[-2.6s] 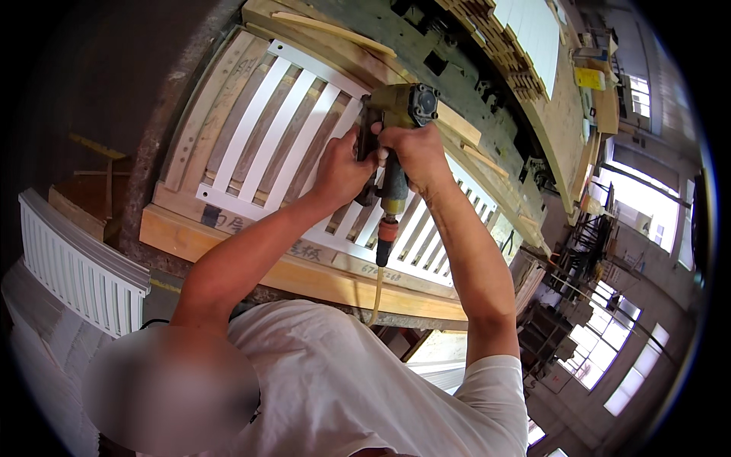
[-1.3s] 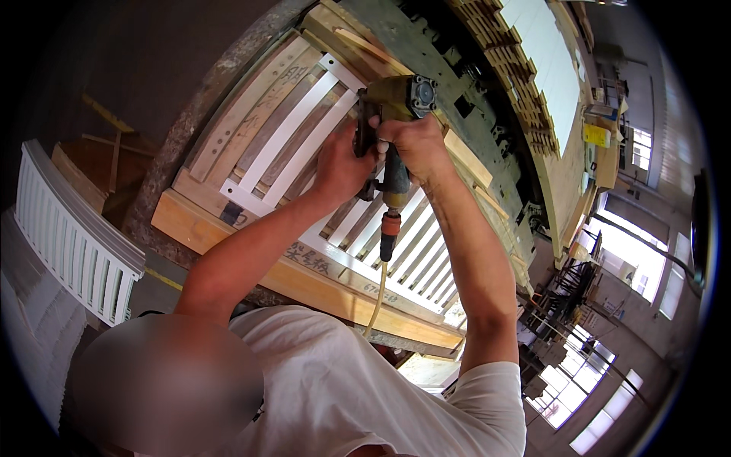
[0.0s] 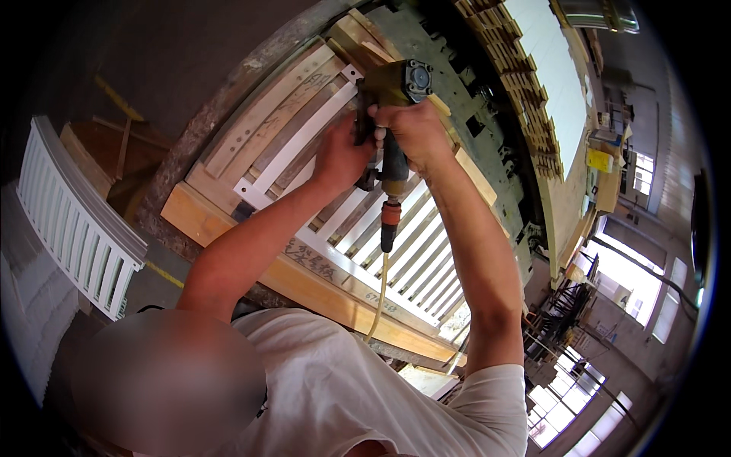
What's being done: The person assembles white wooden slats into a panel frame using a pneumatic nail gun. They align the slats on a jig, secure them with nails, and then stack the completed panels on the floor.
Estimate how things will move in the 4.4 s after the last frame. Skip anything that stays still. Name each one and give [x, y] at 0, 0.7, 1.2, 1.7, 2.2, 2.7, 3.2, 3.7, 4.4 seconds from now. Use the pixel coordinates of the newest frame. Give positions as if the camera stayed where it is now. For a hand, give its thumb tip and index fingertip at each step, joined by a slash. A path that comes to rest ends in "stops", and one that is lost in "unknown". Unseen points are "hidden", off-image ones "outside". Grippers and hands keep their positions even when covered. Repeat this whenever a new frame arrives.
olive-green pneumatic nail gun: [392, 103] [435, 313] [438, 343] [440, 342] [439, 341] [434, 338] [431, 336] [426, 333] [419, 327]
left hand: [373, 139]/[371, 124] [412, 317]/[415, 308] [418, 345]/[420, 335] [422, 347]/[422, 334] [420, 346]/[421, 333] [413, 343]/[414, 330] [406, 338]/[411, 325] [403, 339]/[408, 321] [395, 335]/[398, 317]
right hand: [375, 117]/[372, 116] [430, 320]/[429, 312] [436, 348]/[438, 341] [438, 346]/[439, 341] [436, 346]/[436, 340] [430, 345]/[430, 338] [428, 342]/[427, 338] [421, 340]/[421, 334] [411, 336]/[412, 327]

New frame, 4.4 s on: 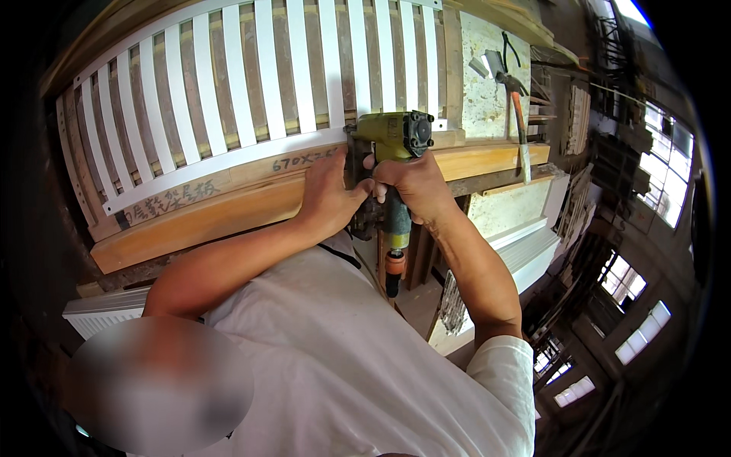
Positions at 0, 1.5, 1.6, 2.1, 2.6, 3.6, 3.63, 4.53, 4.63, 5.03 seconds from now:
olive-green pneumatic nail gun: [392, 151] [327, 156] [320, 156] [296, 162] [262, 167] [209, 176] [207, 176] [178, 182] stops
left hand: [374, 183]/[358, 158] [316, 194]/[298, 164] [311, 195]/[294, 165] [290, 201]/[274, 174] [264, 206]/[247, 182] [225, 215]/[199, 190] [224, 215]/[198, 190] [201, 219]/[174, 197] [198, 219]/[171, 198] [199, 218]/[169, 191]
right hand: [378, 173]/[372, 159] [309, 183]/[303, 171] [302, 184]/[296, 172] [276, 191]/[272, 180] [243, 196]/[238, 189] [192, 212]/[189, 204] [191, 213]/[189, 204] [169, 217]/[166, 207] [167, 219]/[163, 207] [160, 218]/[159, 210]

